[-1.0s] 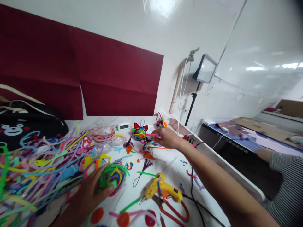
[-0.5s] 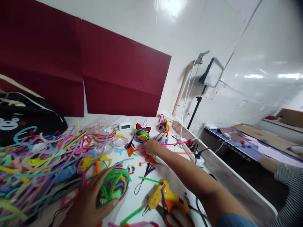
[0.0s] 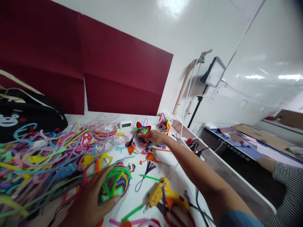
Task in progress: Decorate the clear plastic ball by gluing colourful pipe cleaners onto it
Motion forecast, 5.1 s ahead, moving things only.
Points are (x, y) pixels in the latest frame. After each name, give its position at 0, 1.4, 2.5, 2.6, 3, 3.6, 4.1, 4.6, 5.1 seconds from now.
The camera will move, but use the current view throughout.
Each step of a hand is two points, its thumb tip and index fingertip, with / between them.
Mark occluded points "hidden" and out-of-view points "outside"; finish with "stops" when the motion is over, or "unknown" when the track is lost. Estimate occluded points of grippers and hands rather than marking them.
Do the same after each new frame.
clear ball wrapped in green and multicoloured pipe cleaners: (115, 183) (122, 186) (124, 185) stops
long bright pink pipe cleaner: hidden (171, 159) (148, 143) (146, 140) (141, 140) (140, 143) (143, 146) stops
left hand: (114, 190)/(114, 166) (121, 198)/(120, 168) (118, 189)/(121, 168) (118, 190)/(121, 168) (120, 191)/(120, 171) (120, 192)/(121, 176) (120, 192)/(121, 176) (121, 193)/(121, 178) (122, 193)/(121, 173)

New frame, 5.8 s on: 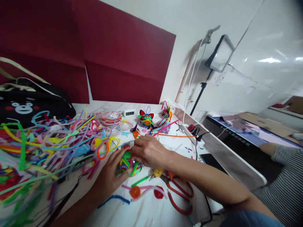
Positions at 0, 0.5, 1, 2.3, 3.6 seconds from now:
long bright pink pipe cleaner: (156, 134) (157, 136) (157, 136) (140, 140) (139, 142)
left hand: (128, 166)/(127, 150) (128, 167)/(128, 150) (127, 167)/(127, 150) (122, 170)/(127, 150) (122, 169)/(128, 150)
right hand: (130, 160)/(132, 153) (130, 162)/(131, 154) (130, 161)/(134, 156) (147, 119)/(148, 118) (139, 123)/(144, 118)

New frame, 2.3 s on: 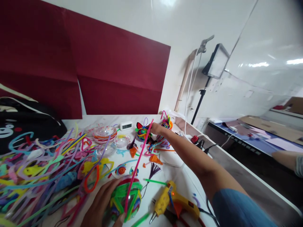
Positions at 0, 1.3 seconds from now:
right hand: (146, 132)/(147, 131) (137, 138)/(143, 132)

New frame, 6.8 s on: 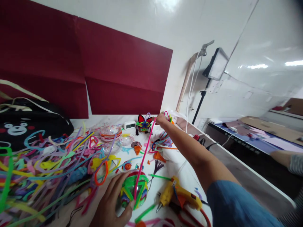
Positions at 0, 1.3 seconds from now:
clear ball wrapped in green and multicoloured pipe cleaners: (134, 189) (134, 182)
long bright pink pipe cleaner: (143, 161) (141, 147)
multicoloured ornament with red ears: (144, 125) (154, 128)
left hand: (124, 197)/(129, 174) (132, 188)/(129, 168)
right hand: (151, 115)/(152, 116) outside

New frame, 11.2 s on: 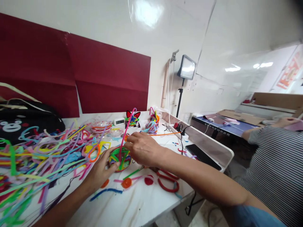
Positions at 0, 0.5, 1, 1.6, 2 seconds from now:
long bright pink pipe cleaner: (125, 132) (143, 131) (141, 135) (137, 132) (139, 132)
right hand: (128, 151)/(127, 150) (124, 155)/(124, 149) (120, 158)/(123, 153) (119, 156)/(118, 152) (120, 156)/(119, 152)

